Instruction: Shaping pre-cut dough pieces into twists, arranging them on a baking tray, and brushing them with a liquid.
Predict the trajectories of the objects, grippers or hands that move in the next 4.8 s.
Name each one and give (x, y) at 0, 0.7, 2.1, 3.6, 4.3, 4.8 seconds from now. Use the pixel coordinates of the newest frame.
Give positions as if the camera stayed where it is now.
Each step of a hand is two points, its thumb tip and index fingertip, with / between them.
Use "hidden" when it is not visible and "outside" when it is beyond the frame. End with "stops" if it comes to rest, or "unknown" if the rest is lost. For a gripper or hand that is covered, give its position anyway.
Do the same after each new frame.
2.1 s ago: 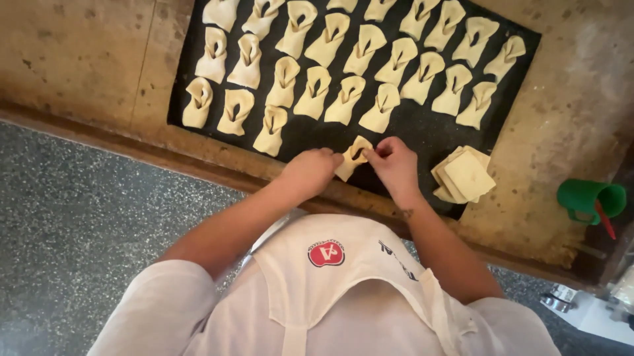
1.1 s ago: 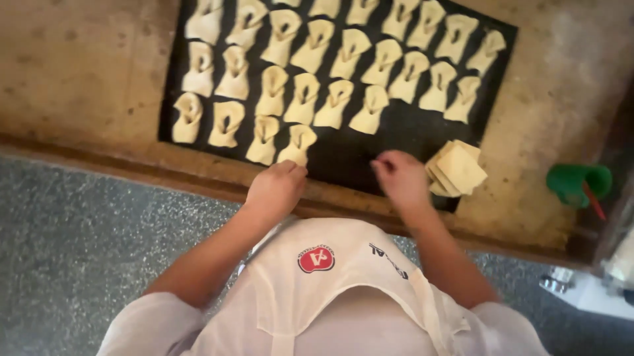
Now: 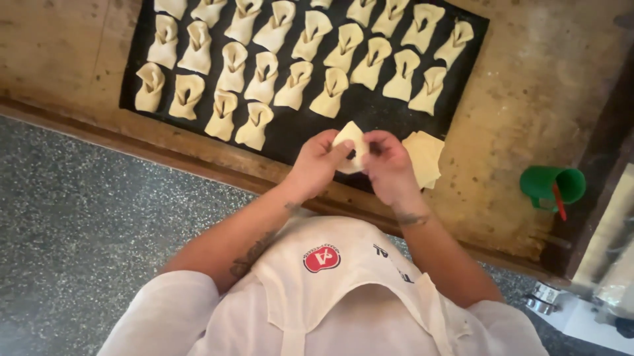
pale dough twist: (350, 148) (293, 167) (287, 131) stops
left hand: (349, 141)/(350, 148) (308, 150)/(297, 166) (267, 151)/(271, 150) (203, 129)/(202, 130) (300, 162)/(301, 156) (362, 186)/(365, 180)
right hand: (360, 160)/(367, 141) (301, 175)/(311, 163) (293, 121)/(299, 122) (215, 99)/(219, 96) (419, 180)/(443, 167) (410, 189)/(437, 175)

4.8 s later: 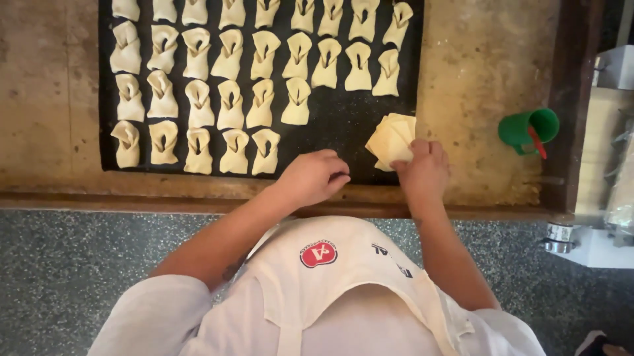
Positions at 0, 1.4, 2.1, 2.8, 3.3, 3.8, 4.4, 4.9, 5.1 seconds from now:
pale dough twist: (392, 142) (327, 148) (302, 185) (305, 151) (297, 149) stops
pale dough twist: hidden (397, 141) (397, 141) (397, 141) (397, 141) (397, 141) (395, 138) (377, 152) (377, 147)
left hand: (345, 178)/(347, 172) (317, 140)/(317, 145) (313, 165)/(305, 183) (288, 172)/(290, 173) (287, 169)/(287, 169) (314, 180)/(315, 172) (357, 168)/(360, 162) (378, 154)/(379, 144) (378, 149)/(374, 144)
right hand: (395, 168)/(416, 148) (335, 139)/(341, 126) (312, 195)/(316, 173) (308, 137)/(315, 131) (301, 133)/(309, 130) (402, 160)/(423, 142) (407, 156)/(405, 146) (403, 144)/(402, 143) (389, 146)/(401, 125)

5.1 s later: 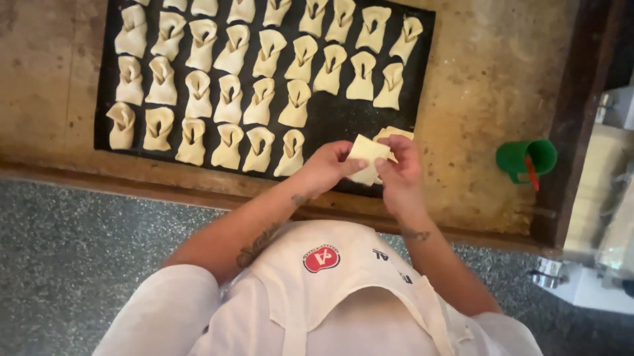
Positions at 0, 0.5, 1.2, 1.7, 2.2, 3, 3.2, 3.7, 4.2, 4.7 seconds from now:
pale dough twist: (368, 159) (345, 165) (334, 133) (321, 111) (323, 121) stops
pale dough twist: (398, 135) (398, 135) (398, 135) (398, 135) (388, 142) (382, 157) (366, 152) (350, 186) (351, 132) (355, 127)
left hand: (367, 162)/(364, 157) (348, 155)/(346, 162) (339, 155)/(317, 141) (314, 132)/(316, 133) (343, 169)/(346, 159) (369, 152)/(370, 154) (359, 149)/(363, 153) (364, 165)/(354, 186) (338, 171)/(337, 154) (347, 157)/(347, 156)
right hand: (380, 160)/(393, 140) (345, 170)/(342, 165) (349, 117)/(355, 109) (327, 108)/(336, 106) (396, 161)/(401, 137) (386, 151)/(397, 131) (361, 164)/(367, 148) (358, 188)/(355, 172) (361, 120)/(371, 114) (401, 141)/(404, 124)

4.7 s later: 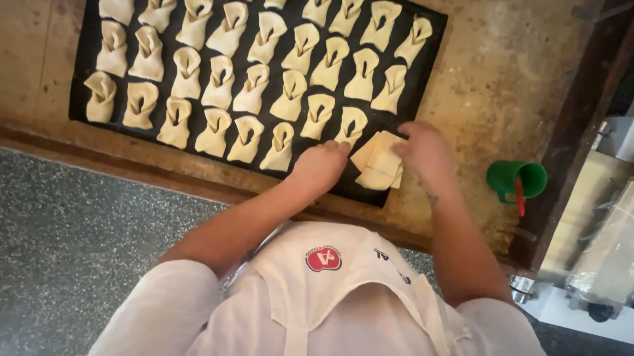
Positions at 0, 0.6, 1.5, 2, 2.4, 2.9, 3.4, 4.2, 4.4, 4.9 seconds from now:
pale dough twist: (384, 157) (381, 170) (345, 168) (329, 197) (325, 172) (316, 160) (306, 160) stops
pale dough twist: hidden hidden (382, 160) (382, 160) (382, 160) (382, 160) (372, 164) (357, 173) (356, 167) (344, 199)
left hand: (338, 159)/(338, 157) (366, 184)/(362, 145) (348, 163)/(351, 169) (336, 189)/(327, 196) (330, 189)/(313, 184) (300, 174)/(304, 176) (293, 186)/(297, 188) (354, 165)/(359, 161) (354, 165)/(360, 167) (355, 183)/(344, 187)
right hand: (394, 149)/(400, 132) (372, 177)/(385, 152) (347, 174)/(347, 168) (344, 186)/(340, 182) (328, 163)/(333, 158) (328, 155)/(334, 160) (382, 171)/(388, 163) (366, 177)/(380, 166) (356, 178)/(360, 161) (337, 215)/(345, 212)

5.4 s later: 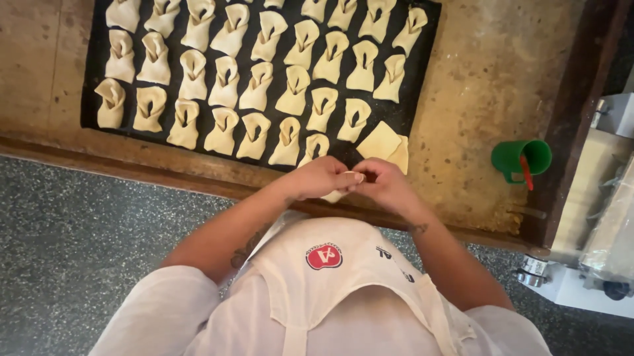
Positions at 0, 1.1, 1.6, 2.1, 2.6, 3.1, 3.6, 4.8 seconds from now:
pale dough twist: (342, 187) (356, 145) (344, 149) (345, 160) (344, 148) stops
left hand: (359, 177)/(351, 190) (342, 159)/(345, 151) (339, 175)/(340, 177) (339, 135)/(341, 135) (340, 173)/(342, 174) (337, 176)/(335, 170) (377, 146)/(368, 149) (392, 157)/(381, 151)
right hand: (347, 191)/(350, 176) (356, 140)/(357, 134) (348, 134)/(355, 133) (360, 101)/(368, 96) (351, 146)/(354, 141) (379, 145)/(384, 128) (387, 139)/(400, 119) (385, 155)/(387, 148)

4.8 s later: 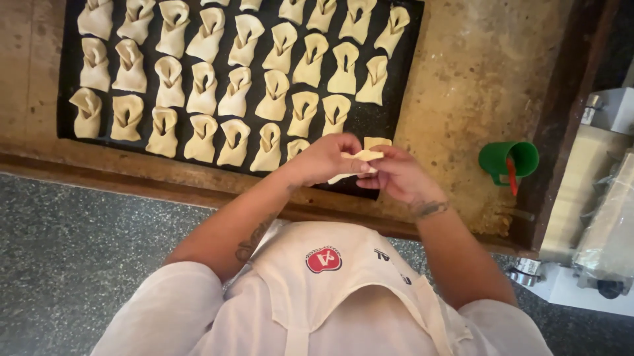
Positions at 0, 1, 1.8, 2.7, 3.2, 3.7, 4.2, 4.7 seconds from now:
pale dough twist: (357, 164) (366, 119) (369, 125) (369, 125) (369, 125) (370, 117) (370, 123) (370, 123)
pale dough twist: (377, 144) (377, 144) (369, 164) (356, 180) (360, 168) (358, 172) (359, 168) (360, 167)
left hand: (371, 166)/(361, 158) (351, 142)/(353, 144) (366, 155)/(367, 159) (365, 184)/(356, 182) (349, 183)/(349, 179) (355, 141)/(359, 139) (353, 170)/(350, 164) (345, 169)/(348, 162)
right hand: (367, 161)/(369, 154) (377, 117)/(383, 110) (381, 158)/(389, 148) (372, 165)/(369, 168) (364, 157)/(369, 153) (382, 113)/(383, 108) (362, 159)/(368, 154) (369, 156)/(372, 151)

